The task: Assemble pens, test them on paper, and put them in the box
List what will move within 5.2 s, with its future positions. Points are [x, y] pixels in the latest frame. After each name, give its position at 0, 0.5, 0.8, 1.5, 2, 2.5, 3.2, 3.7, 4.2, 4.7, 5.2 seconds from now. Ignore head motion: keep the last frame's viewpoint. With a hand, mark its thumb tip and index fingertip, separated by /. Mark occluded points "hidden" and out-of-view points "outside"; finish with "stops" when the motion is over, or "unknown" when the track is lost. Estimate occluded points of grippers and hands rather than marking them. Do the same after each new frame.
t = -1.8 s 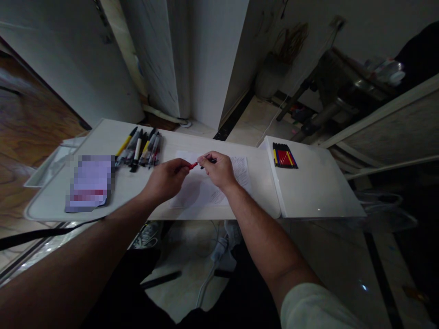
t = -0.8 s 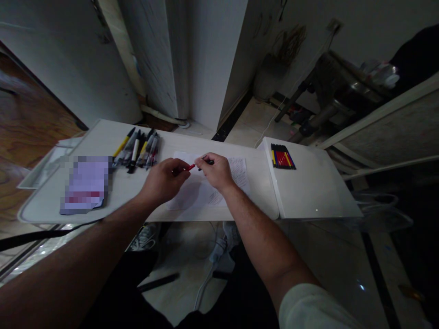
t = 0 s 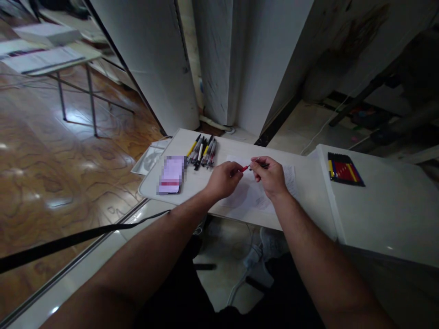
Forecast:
black pen grip section: [260, 165] [261, 164] [269, 160] [284, 161] [273, 163] [265, 164] [265, 165] [263, 165] [259, 160] [268, 156] [273, 153]
thin pen refill: hidden [250, 166] [251, 164] [257, 164] [254, 164] [252, 165] [251, 167] [252, 166] [251, 155] [254, 159] [258, 161]
right hand: [250, 162]/[252, 160] [251, 162]/[253, 162] [257, 157]/[258, 157] [267, 160]/[266, 158] [262, 161]/[260, 161] [255, 163]/[253, 163] [253, 162]/[254, 162] [254, 161]/[255, 161] [258, 163]/[261, 155] [271, 152]/[273, 150] [275, 151]/[277, 151]

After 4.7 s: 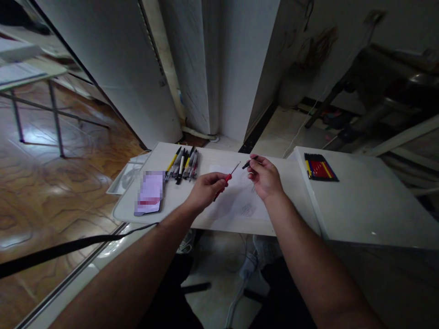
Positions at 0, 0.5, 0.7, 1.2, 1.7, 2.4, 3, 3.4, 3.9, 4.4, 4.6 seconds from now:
black pen grip section: [248, 164] [253, 160] [252, 160] [251, 161] [245, 165] [237, 170] [236, 171] [235, 173] stops
right hand: [250, 161]/[252, 158] [254, 159]/[256, 158] [253, 159]/[255, 158] [253, 159]/[255, 158] [247, 163]/[248, 161] [238, 169]/[239, 167] [236, 170]/[237, 167] [236, 171]/[236, 168] [237, 170]/[236, 167] [235, 169]/[238, 172] [234, 169]/[240, 174]

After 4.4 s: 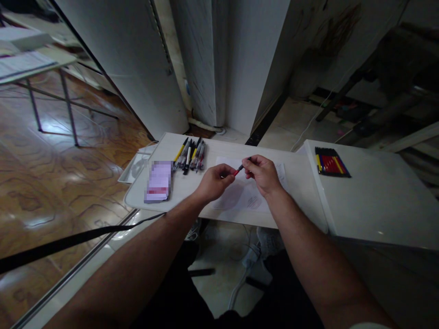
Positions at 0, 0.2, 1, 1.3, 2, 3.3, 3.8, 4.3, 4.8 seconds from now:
right hand: [243, 160]/[245, 163] [242, 161]/[247, 166] [244, 162]/[243, 160] [242, 162]/[245, 162] [242, 162]/[246, 163] [239, 165]/[243, 165] [238, 166]/[244, 166] stops

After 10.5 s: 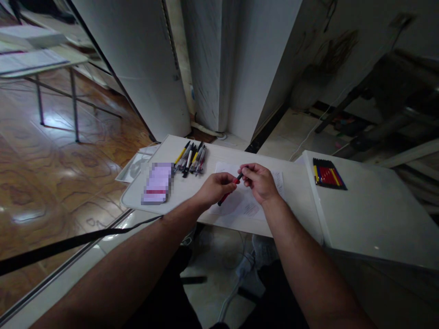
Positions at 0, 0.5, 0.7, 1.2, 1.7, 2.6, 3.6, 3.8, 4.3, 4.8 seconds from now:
red pen barrel: [229, 190] [229, 188] [228, 190] [229, 191] [229, 191] [230, 192] [236, 179] stops
black pen grip section: [240, 175] [240, 176] [240, 175] [240, 175] [240, 175] [239, 176] [246, 165] stops

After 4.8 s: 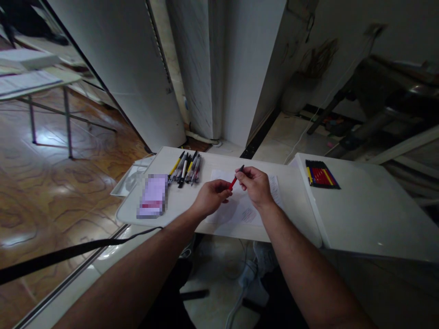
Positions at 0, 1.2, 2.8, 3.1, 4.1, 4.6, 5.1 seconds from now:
red pen barrel: [232, 185] [232, 185] [249, 176] [249, 181] stops
black pen grip section: [241, 170] [240, 170] [234, 183] stops
right hand: [237, 173]/[237, 172] [236, 173]/[236, 172] [233, 182]/[233, 181] stops

